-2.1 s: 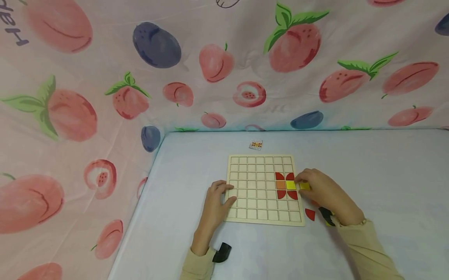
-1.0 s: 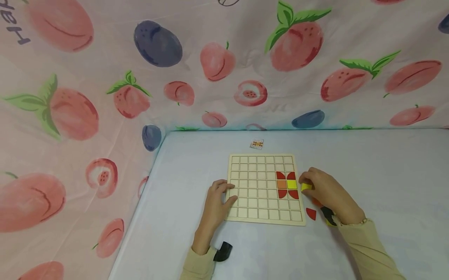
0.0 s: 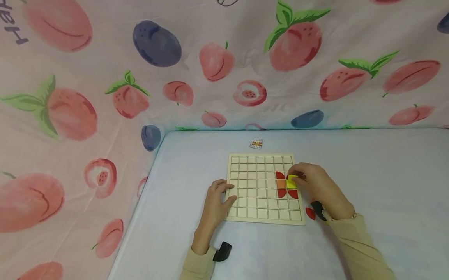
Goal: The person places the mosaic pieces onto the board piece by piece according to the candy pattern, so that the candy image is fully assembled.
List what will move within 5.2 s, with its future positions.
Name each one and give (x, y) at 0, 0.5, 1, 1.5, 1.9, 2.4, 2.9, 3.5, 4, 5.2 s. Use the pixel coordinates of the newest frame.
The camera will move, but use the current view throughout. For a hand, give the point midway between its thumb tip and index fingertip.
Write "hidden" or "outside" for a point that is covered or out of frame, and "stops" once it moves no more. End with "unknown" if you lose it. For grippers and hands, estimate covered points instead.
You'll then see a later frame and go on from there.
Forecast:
yellow square mosaic piece: (292, 179) (279, 174) (272, 174) stops
right hand: (290, 178) (279, 174) (271, 173) (270, 174) (270, 174) (270, 174) (278, 175) (299, 178) (309, 182) (313, 186)

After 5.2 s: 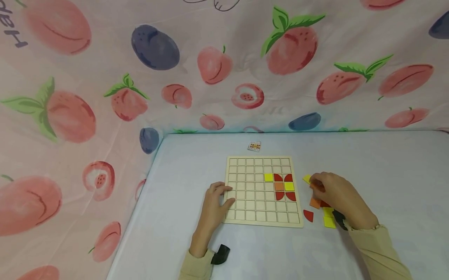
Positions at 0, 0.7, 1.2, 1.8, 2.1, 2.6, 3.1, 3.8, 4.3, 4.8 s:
orange square mosaic piece: (316, 186) (308, 183) (289, 179) (279, 183) (273, 186) (270, 187) stops
right hand: (311, 188) (305, 185) (291, 181) (278, 182) (272, 184) (269, 186) (268, 187) (267, 187) (269, 187) (273, 186)

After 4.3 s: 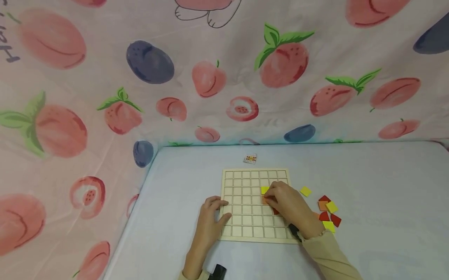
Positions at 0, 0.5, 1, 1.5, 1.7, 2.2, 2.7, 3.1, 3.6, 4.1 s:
yellow square mosaic piece: (305, 191) (305, 191) (305, 191) (305, 191) (305, 191) (305, 190) (304, 190) (304, 186) (296, 189) (280, 193)
right hand: (266, 200) (270, 198) (283, 195) (295, 192) (298, 192) (303, 194) (302, 192) (303, 189) (295, 189) (280, 193)

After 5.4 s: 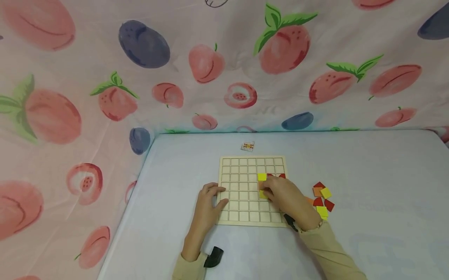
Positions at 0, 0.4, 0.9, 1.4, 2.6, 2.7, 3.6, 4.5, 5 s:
orange square mosaic piece: (310, 201) (310, 201) (310, 201) (310, 201) (310, 201) (310, 201) (309, 201) (295, 194) (280, 188)
right hand: (263, 193) (264, 196) (263, 194) (274, 192) (301, 197) (302, 198) (305, 204) (292, 194) (277, 189)

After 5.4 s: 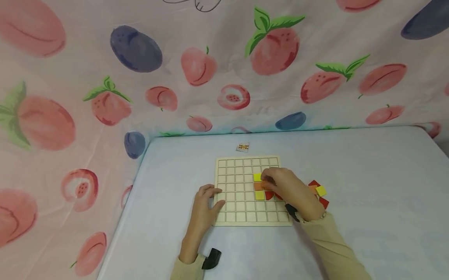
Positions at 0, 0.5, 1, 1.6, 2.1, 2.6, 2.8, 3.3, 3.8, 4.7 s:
orange square mosaic piece: (265, 184) (255, 185) (250, 186) stops
right hand: (262, 185) (252, 186) (246, 186) (247, 186) (246, 186) (246, 187) (248, 187) (261, 186) (280, 183) (302, 187)

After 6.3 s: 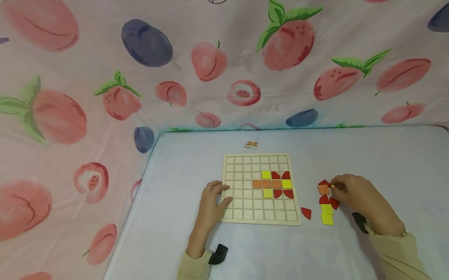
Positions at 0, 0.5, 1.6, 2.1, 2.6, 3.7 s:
yellow square mosaic piece: (333, 188) (325, 182) (287, 181) (275, 180) (265, 177) (256, 176)
right hand: (332, 190) (324, 182) (285, 179) (274, 178) (265, 174) (255, 173)

